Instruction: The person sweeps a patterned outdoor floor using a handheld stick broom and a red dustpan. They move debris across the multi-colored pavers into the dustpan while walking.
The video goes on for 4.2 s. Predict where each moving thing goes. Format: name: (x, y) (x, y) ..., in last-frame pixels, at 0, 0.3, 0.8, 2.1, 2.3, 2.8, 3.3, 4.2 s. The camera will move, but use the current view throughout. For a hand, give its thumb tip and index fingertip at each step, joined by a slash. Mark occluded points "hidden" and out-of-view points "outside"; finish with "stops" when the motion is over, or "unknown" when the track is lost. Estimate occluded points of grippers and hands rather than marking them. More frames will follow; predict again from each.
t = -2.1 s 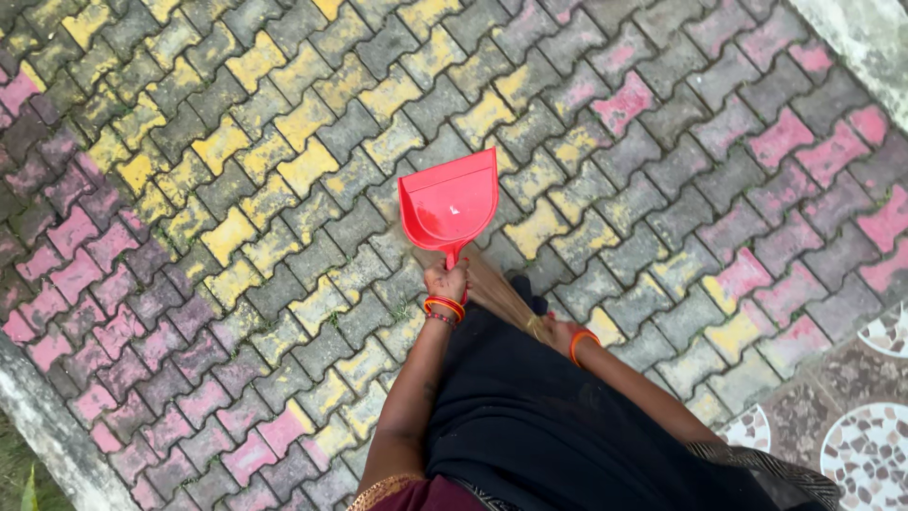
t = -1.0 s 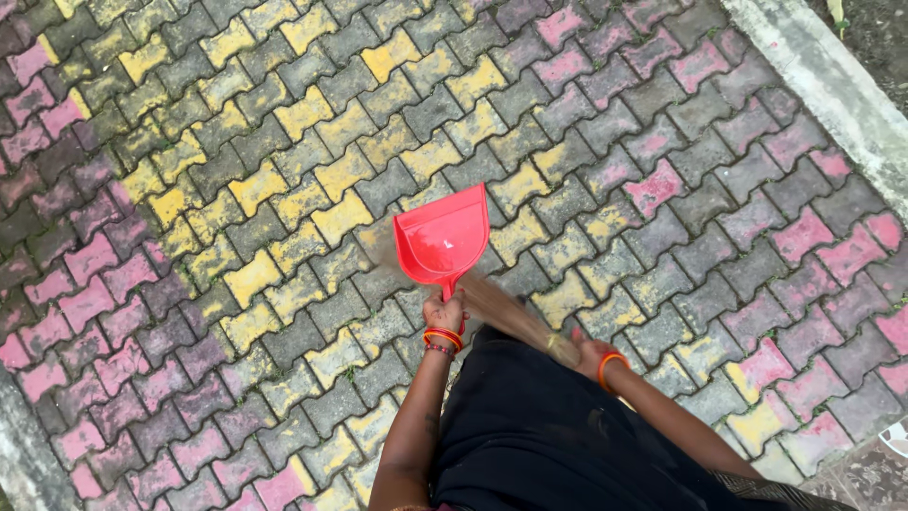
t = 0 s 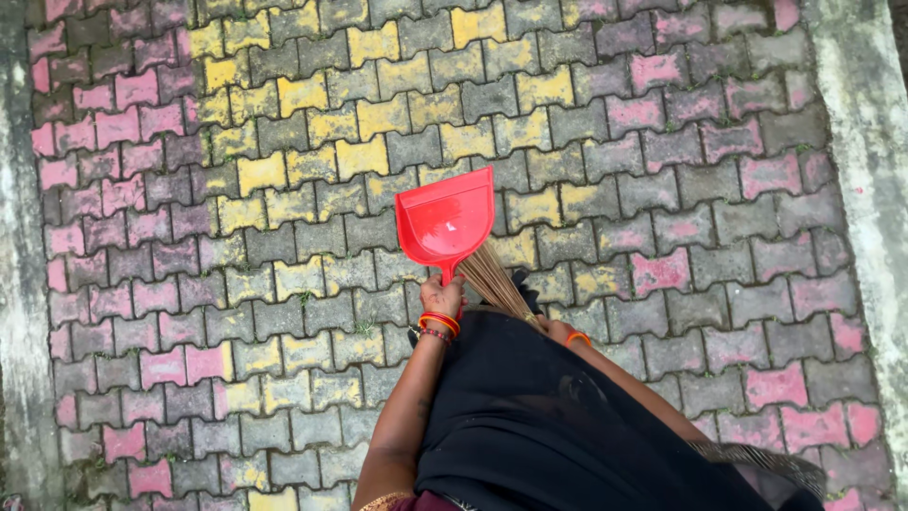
red plastic dustpan: (447, 221) (447, 207) (413, 177) (357, 130) (373, 106) (417, 86) (415, 37) outside
handheld stick broom: (492, 280) (546, 208) (505, 205) (409, 189) (448, 134) (541, 74) (467, 112) (407, 79)
left hand: (461, 274)/(459, 281) (461, 259)/(458, 261) (427, 227)/(427, 234) (381, 176)/(381, 184) (396, 156)/(397, 166) (436, 133)/(435, 143) (436, 88)/(436, 99) (377, 22)/(378, 34)
right hand: (536, 348)/(539, 329) (589, 313)/(604, 292) (516, 288)/(526, 270) (458, 226)/(464, 204) (506, 200)/(514, 172) (539, 138)/(561, 130) (536, 154)/(525, 124) (452, 101)/(449, 88)

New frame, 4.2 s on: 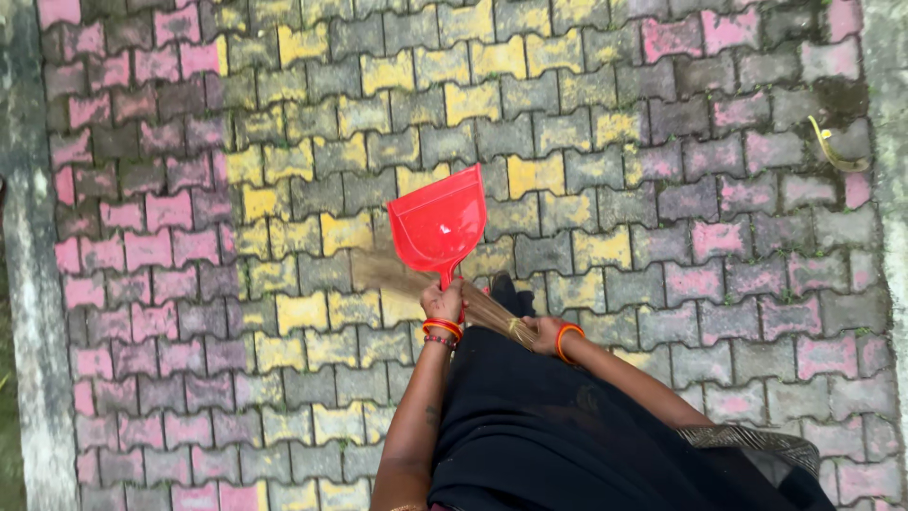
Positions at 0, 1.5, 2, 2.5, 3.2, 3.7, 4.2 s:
red plastic dustpan: (438, 224) (483, 128) (464, 116) (469, 36) (394, 11) outside outside
handheld stick broom: (478, 305) (614, 71) (518, 154) (558, 24) (450, 94) outside (493, 5)
left hand: (459, 276)/(458, 286) (506, 181)/(504, 191) (491, 163)/(491, 172) (484, 93)/(483, 102) (417, 61)/(415, 73) (466, 25)/(463, 36) outside
right hand: (529, 344)/(522, 315) (627, 153)/(642, 136) (559, 209)/(558, 185) (587, 106)/(601, 86) (495, 130)/(495, 115) (572, 13)/(573, 11) (535, 29)/(530, 28)

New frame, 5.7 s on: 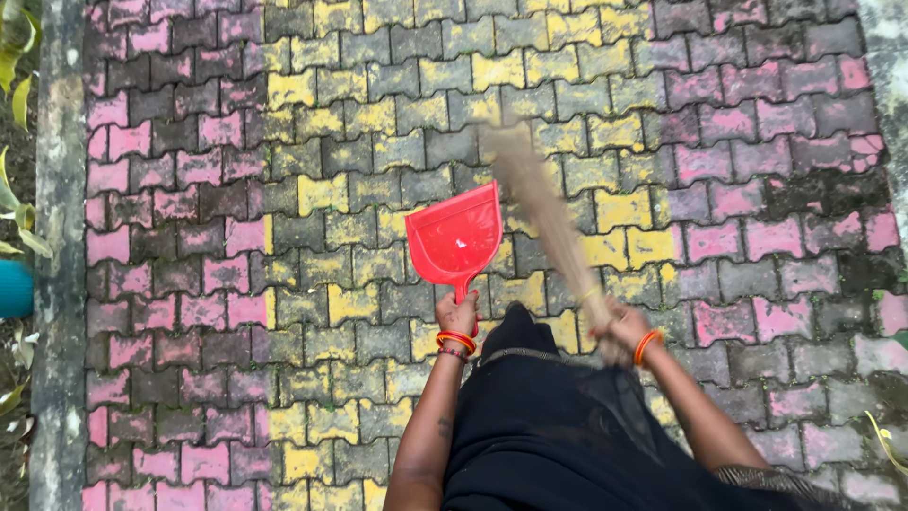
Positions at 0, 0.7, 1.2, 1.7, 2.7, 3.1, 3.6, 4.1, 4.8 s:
red plastic dustpan: (455, 238) (424, 240) (446, 208) (467, 147) (456, 50) (448, 16) (441, 33) outside outside
handheld stick broom: (553, 230) (481, 306) (600, 169) (512, 212) (513, 98) (495, 83) (561, 37) (522, 54) (542, 29)
left hand: (474, 291)/(471, 297) (447, 291)/(446, 299) (468, 261)/(466, 269) (490, 200)/(490, 209) (470, 99)/(468, 106) (459, 67)/(455, 76) (456, 82)/(453, 88) (490, 28)/(488, 37) (511, 22)/(509, 31)
right hand: (592, 332)/(602, 308) (532, 360)/(531, 335) (612, 248)/(618, 235) (550, 263)/(553, 245) (536, 162)/(541, 156) (538, 152)/(548, 131) (552, 90)/(563, 101) (567, 100)/(569, 83) (567, 79)/(571, 73)

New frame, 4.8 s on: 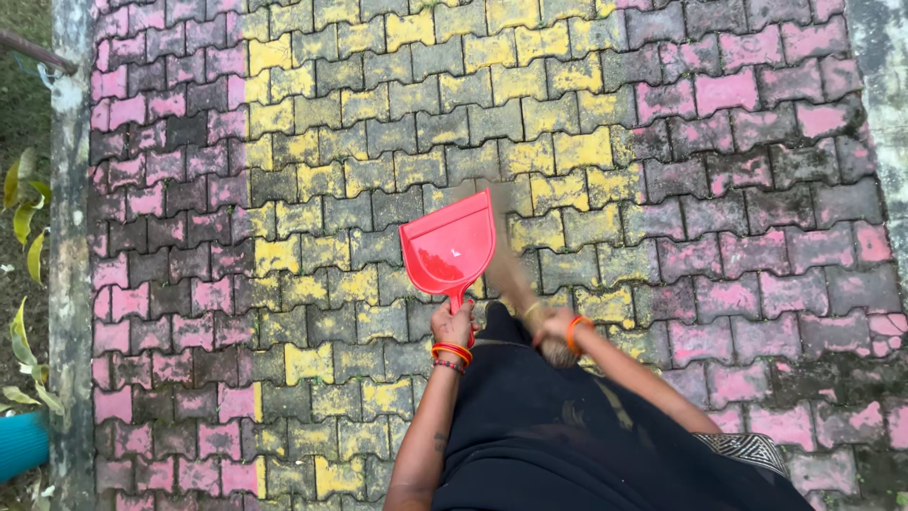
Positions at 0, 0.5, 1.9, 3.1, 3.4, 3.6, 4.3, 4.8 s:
red plastic dustpan: (450, 248) (461, 192) (432, 108) (456, 48) (442, 37) (440, 28) (458, 44) (541, 56)
handheld stick broom: (509, 274) (524, 212) (583, 89) (584, 36) (478, 130) (468, 118) (508, 85) (483, 70)
left hand: (470, 300)/(469, 306) (473, 243)/(474, 251) (444, 160)/(443, 169) (472, 97)/(472, 105) (459, 84)/(457, 93) (457, 81)/(456, 91) (473, 93)/(470, 100) (538, 89)/(532, 104)
right hand: (533, 343)/(542, 316) (566, 298)/(577, 262) (568, 155)/(570, 153) (573, 98)/(584, 102) (515, 161)/(508, 146) (527, 155)/(515, 133) (521, 127)/(533, 126) (535, 80)/(526, 104)

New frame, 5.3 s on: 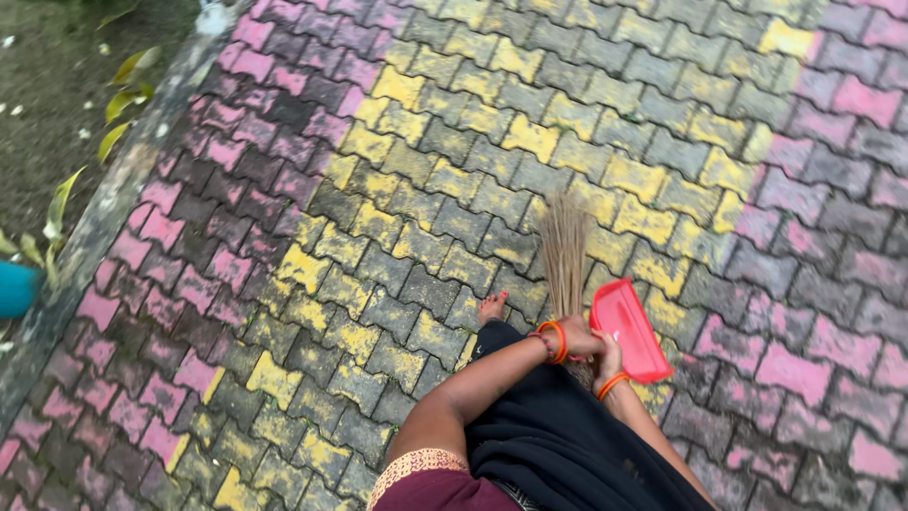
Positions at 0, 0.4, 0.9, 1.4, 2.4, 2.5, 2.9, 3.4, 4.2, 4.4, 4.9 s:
red plastic dustpan: (629, 335) (628, 332) (641, 335) (656, 312) (690, 316) (701, 322) (680, 305) (625, 266) (605, 228) (621, 209) (697, 211)
handheld stick broom: (567, 277) (562, 277) (562, 280) (423, 219) (504, 225) (465, 208) (544, 244) (506, 159) (530, 240) (524, 143) (605, 177)
left hand: (601, 337)/(594, 346) (590, 331)/(584, 345) (589, 339)/(589, 345) (460, 301)/(449, 301) (462, 321)/(447, 311) (457, 295)/(443, 287) (503, 308)/(495, 301) (450, 247)/(440, 235) (469, 268)/(463, 257) (459, 220)/(448, 210) (548, 234)/(543, 228)
right hand: (594, 320)/(577, 328) (581, 330)/(573, 334) (595, 330)/(584, 337) (650, 360)/(638, 352) (668, 378)/(665, 377) (669, 380)/(664, 380) (637, 360)/(635, 357) (590, 320)/(592, 323) (579, 283)/(578, 289) (596, 263)/(596, 271) (668, 264)/(665, 267)

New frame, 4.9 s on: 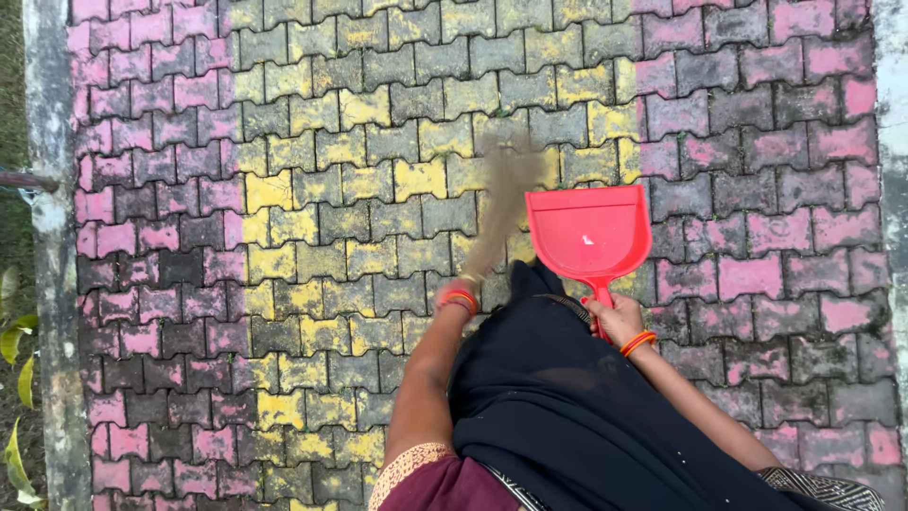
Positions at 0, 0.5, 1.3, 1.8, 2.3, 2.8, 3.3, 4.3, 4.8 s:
red plastic dustpan: (590, 237) (583, 226) (564, 181) (559, 160) (514, 124) (522, 114) (531, 29) outside outside
handheld stick broom: (498, 220) (428, 165) (491, 213) (391, 113) (449, 162) (374, 65) (470, 116) (495, 40) outside
left hand: (474, 303)/(468, 295) (417, 269)/(393, 257) (456, 263)/(449, 253) (419, 188)/(412, 192) (410, 203)/(400, 188) (399, 145)/(390, 149) (434, 156)/(432, 147) (457, 75)/(458, 68) outside
right hand: (588, 302)/(587, 303) (587, 289)/(591, 294) (571, 247)/(572, 252) (563, 225)/(564, 232) (520, 186)/(523, 196) (523, 173)/(525, 182) (545, 93)/(553, 101) (573, 33)/(572, 41) (551, 2)/(553, 11)

